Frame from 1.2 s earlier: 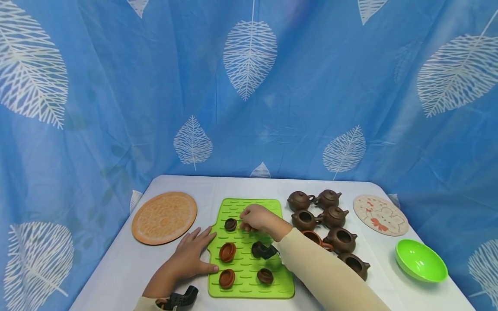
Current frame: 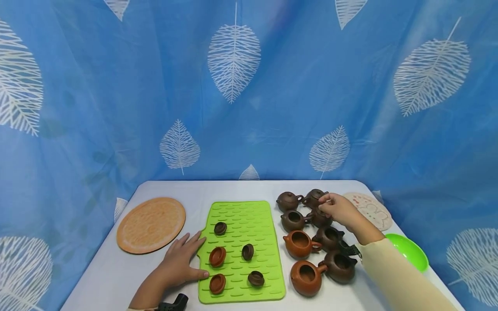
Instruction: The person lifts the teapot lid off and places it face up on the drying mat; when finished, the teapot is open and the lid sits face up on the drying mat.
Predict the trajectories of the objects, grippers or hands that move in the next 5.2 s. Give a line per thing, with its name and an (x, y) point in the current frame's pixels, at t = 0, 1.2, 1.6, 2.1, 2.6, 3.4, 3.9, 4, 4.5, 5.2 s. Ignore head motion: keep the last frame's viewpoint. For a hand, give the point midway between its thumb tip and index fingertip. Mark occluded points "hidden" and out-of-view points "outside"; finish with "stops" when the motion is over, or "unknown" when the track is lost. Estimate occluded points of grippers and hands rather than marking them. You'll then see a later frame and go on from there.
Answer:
dark brown teapot lid: (321, 212) (325, 210) (331, 205) (327, 201) (296, 197) (251, 215) (248, 223) stops
right hand: (322, 205) (333, 206) (331, 208) (327, 203) (298, 201) (255, 216) (252, 225) (252, 226) (254, 228) (267, 203)

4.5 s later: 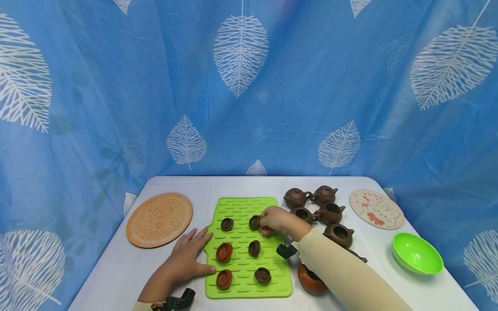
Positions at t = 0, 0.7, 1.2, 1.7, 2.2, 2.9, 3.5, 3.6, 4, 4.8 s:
dark brown teapot lid: (295, 194) (295, 194) (295, 194) (295, 193) (297, 188) (299, 185) (289, 180) (281, 181) (252, 184) (230, 201)
right hand: (261, 225) (274, 200) (297, 189) (298, 193) (302, 188) (301, 188) (291, 183) (285, 182) (255, 186) (233, 203)

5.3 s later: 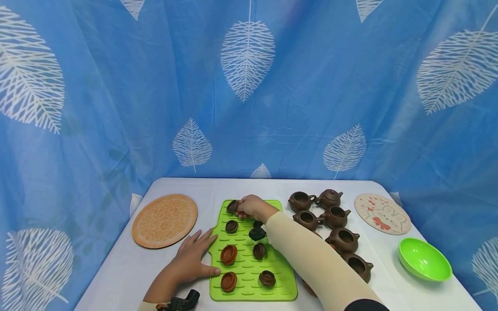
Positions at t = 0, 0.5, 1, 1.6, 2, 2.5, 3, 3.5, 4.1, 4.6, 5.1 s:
dark brown teapot lid: (330, 194) (330, 194) (330, 194) (330, 194) (330, 194) (330, 194) (330, 193) (331, 189) (331, 188) (309, 182) (272, 189)
right hand: (237, 210) (240, 207) (250, 203) (298, 185) (323, 183) (335, 191) (335, 193) (339, 190) (335, 190) (312, 184) (276, 190)

